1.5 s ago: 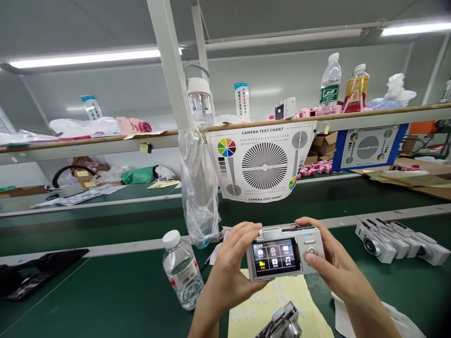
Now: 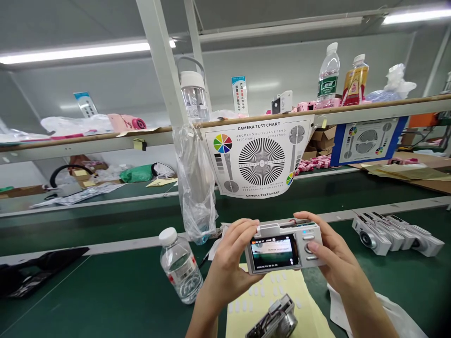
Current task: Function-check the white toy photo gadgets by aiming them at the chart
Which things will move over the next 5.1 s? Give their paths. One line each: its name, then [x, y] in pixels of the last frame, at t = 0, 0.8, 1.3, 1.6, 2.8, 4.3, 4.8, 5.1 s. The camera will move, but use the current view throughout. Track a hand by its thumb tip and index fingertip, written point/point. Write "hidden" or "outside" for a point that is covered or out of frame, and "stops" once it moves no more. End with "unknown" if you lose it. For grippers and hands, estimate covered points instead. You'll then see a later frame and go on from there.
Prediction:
white toy camera: [283, 249] [280, 252] [289, 252] stops
left hand: [269, 261]/[263, 228] [269, 268]/[262, 229] [275, 264]/[268, 232] [275, 268]/[267, 229] [277, 273]/[266, 230] [280, 269]/[272, 231] stops
right hand: [302, 237]/[294, 217] [304, 244]/[291, 219] [310, 239]/[301, 221] [309, 240]/[299, 217] [304, 246]/[297, 218] stops

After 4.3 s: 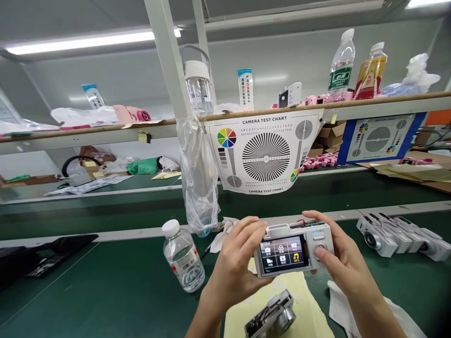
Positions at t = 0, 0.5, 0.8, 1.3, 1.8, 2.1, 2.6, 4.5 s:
white toy camera: [293, 251] [292, 250] [291, 249] [286, 244] [285, 241] [280, 238] [281, 238] [428, 274]
left hand: [281, 265]/[275, 227] [280, 266]/[274, 228] [279, 263]/[272, 227] [278, 266]/[265, 224] [279, 259]/[267, 224] [271, 257]/[260, 221] [274, 259]/[260, 224] [416, 272]/[426, 262]
right hand: [308, 242]/[302, 215] [308, 243]/[302, 214] [306, 243]/[301, 216] [314, 245]/[300, 209] [301, 237]/[297, 211] [309, 238]/[294, 206] [311, 246]/[298, 203] unknown

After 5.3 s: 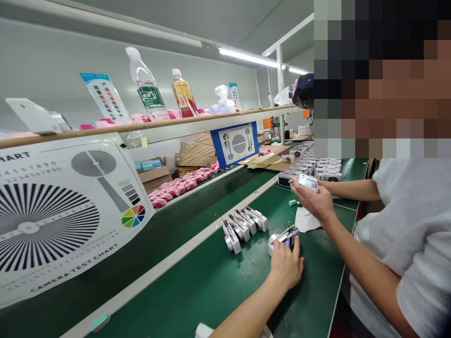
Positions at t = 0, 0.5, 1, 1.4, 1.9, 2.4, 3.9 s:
white toy camera: [283, 239] [285, 238] hidden hidden hidden [297, 211] [297, 211]
left hand: [298, 258]/[295, 236] [309, 257]/[304, 247] outside unknown

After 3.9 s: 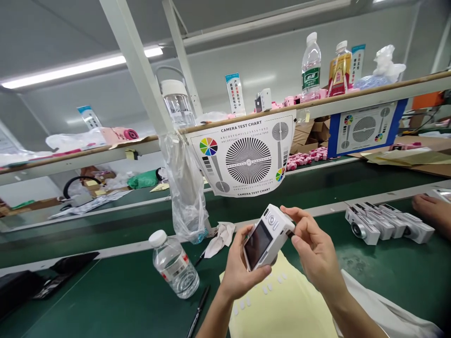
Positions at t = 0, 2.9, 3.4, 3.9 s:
white toy camera: [266, 238] [268, 244] [258, 239] [264, 262]
left hand: [272, 266]/[257, 227] [268, 240]/[258, 238] unknown
right hand: [289, 234]/[296, 243] [264, 212]/[260, 215] [265, 231]/[257, 208] [297, 250]/[279, 234]

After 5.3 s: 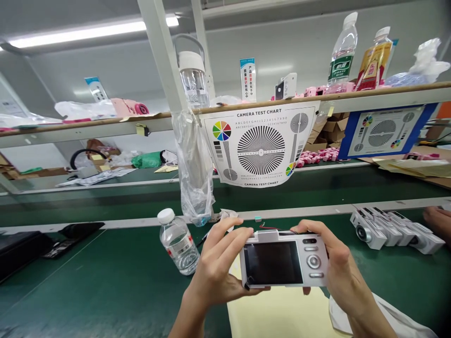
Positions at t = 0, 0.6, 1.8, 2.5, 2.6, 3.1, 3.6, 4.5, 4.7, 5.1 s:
white toy camera: [283, 261] [286, 266] [278, 256] [282, 261] [283, 262] [284, 266] [293, 262] [269, 253] [280, 254] [285, 268]
left hand: [277, 286]/[256, 232] [277, 292]/[255, 237] [272, 285]/[252, 230] [276, 289]/[251, 236] [276, 292]/[251, 237] [274, 294]/[252, 237] [245, 260]/[247, 255] [273, 322]/[230, 234] [269, 308]/[238, 229] [263, 293]/[247, 234]
right hand: [345, 247]/[291, 236] [348, 258]/[292, 248] [301, 252]/[286, 224] [306, 259]/[291, 226] [309, 260]/[292, 227] [311, 261]/[294, 229] [317, 272]/[309, 259] [289, 244]/[273, 230] [300, 245]/[283, 224] [307, 266]/[295, 230]

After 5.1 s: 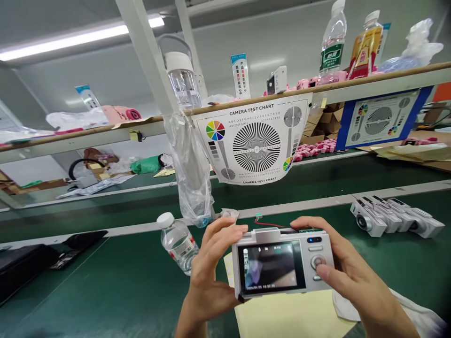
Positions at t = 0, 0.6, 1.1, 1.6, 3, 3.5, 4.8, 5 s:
white toy camera: [283, 264] [286, 257] [286, 258] [285, 257] [288, 258] [289, 258] [287, 252] [287, 251]
left hand: [263, 290]/[243, 233] [266, 271]/[248, 234] [267, 271]/[249, 235] [260, 263]/[251, 237] [265, 266]/[253, 237] [265, 265]/[254, 237] [270, 263]/[259, 232] [272, 264]/[258, 231]
right hand: [305, 260]/[292, 225] [311, 252]/[295, 217] [310, 250]/[293, 218] [310, 241]/[294, 220] [308, 242]/[295, 221] [305, 243]/[294, 221] [301, 237]/[291, 222] [300, 237]/[291, 223]

